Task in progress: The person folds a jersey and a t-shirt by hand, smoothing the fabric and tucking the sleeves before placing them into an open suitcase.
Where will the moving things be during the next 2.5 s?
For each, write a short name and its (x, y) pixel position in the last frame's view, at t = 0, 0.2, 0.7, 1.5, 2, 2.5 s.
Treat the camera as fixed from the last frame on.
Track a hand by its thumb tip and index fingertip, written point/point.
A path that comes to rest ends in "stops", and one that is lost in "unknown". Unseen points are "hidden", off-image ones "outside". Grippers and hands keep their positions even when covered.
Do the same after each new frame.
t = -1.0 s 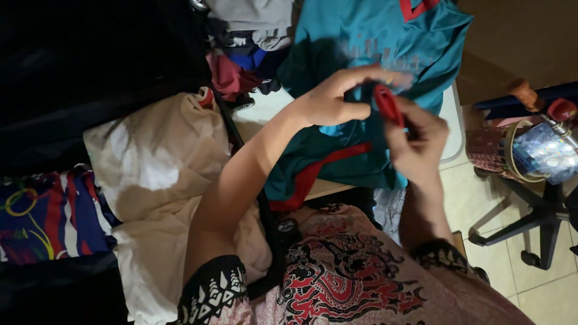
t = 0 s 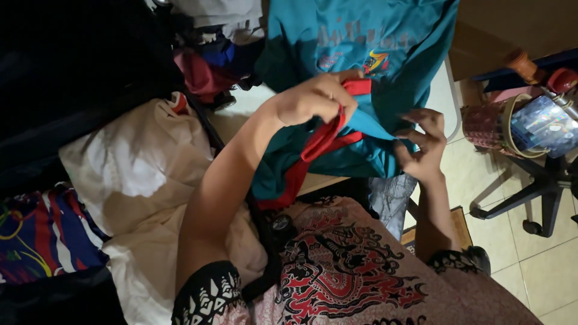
left hand: (334, 118)/(327, 124) (344, 138)/(350, 145) (350, 142)/(380, 141) (352, 139)/(354, 128) (347, 104)/(371, 95) (342, 103)/(364, 92)
right hand: (398, 144)/(396, 135) (393, 119)/(385, 109) (378, 115)/(372, 98) (347, 149)/(355, 131) (404, 98)/(412, 95) (357, 106)/(369, 123)

